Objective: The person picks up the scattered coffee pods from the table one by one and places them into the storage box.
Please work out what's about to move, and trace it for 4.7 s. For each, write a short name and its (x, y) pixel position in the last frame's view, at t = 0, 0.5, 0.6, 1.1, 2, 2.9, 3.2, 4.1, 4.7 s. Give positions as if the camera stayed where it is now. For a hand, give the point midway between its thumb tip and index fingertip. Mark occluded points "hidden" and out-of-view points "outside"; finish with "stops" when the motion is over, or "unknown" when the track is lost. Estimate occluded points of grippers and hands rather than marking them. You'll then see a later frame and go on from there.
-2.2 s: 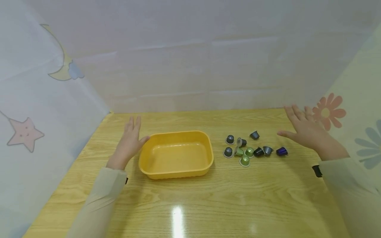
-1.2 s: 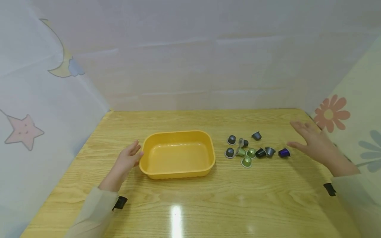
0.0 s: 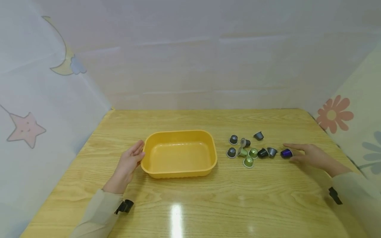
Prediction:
purple coffee pod: (287, 153) (286, 154) (286, 153) (285, 151) (270, 140) (248, 140) (242, 141) (227, 141) (214, 146)
right hand: (290, 152) (291, 152) (291, 153) (291, 149) (276, 139) (256, 139) (248, 141) (234, 143) (221, 148)

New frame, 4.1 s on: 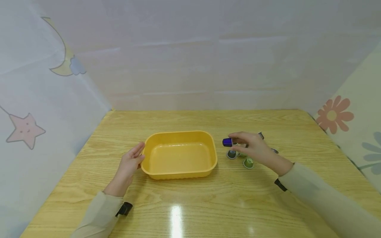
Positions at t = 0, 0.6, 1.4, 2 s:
purple coffee pod: (227, 142) (214, 146) (198, 152) (198, 164)
right hand: (234, 144) (221, 148) (203, 153) (225, 144)

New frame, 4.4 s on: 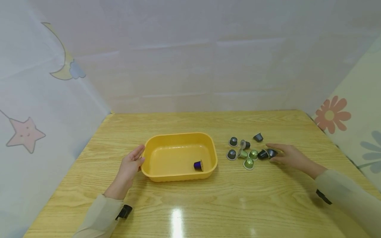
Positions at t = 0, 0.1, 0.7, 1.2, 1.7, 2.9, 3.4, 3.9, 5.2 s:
gray coffee pod: (272, 153) (272, 153) (273, 150) (272, 146) (265, 144) (242, 139) (232, 138) (218, 141) (205, 156)
right hand: (272, 153) (272, 154) (274, 150) (274, 146) (267, 143) (243, 139) (233, 138) (219, 141) (220, 138)

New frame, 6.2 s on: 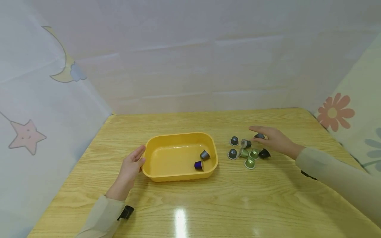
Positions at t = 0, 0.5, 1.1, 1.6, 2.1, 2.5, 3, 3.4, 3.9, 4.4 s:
gray coffee pod: (260, 136) (260, 136) (260, 136) (259, 136) (264, 133) (265, 133) (259, 134) (254, 133) (245, 134) (236, 134)
right hand: (256, 135) (262, 135) (262, 135) (261, 135) (267, 132) (267, 132) (261, 133) (256, 132) (248, 133) (238, 133)

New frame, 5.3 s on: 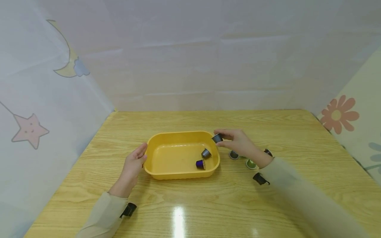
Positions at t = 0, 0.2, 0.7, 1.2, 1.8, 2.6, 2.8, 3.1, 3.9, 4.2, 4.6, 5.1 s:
gray coffee pod: (217, 138) (213, 140) (206, 140) (199, 142) (188, 148) (187, 170) stops
right hand: (219, 138) (215, 141) (208, 141) (200, 142) (189, 148) (196, 148) (207, 147) (223, 146) (255, 142) (259, 143) (264, 145) (268, 151)

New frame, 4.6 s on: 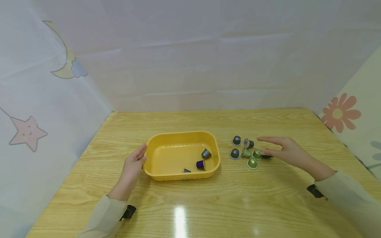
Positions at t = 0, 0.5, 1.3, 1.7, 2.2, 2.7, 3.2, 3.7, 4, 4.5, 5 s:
black coffee pod: (267, 156) (267, 156) (267, 156) (268, 155) (268, 150) (262, 148) (252, 147) (241, 142) (235, 141) (227, 139) (217, 138)
right hand: (265, 145) (269, 151) (272, 154) (272, 156) (272, 151) (267, 148) (256, 146) (245, 142) (240, 140) (231, 139) (222, 138)

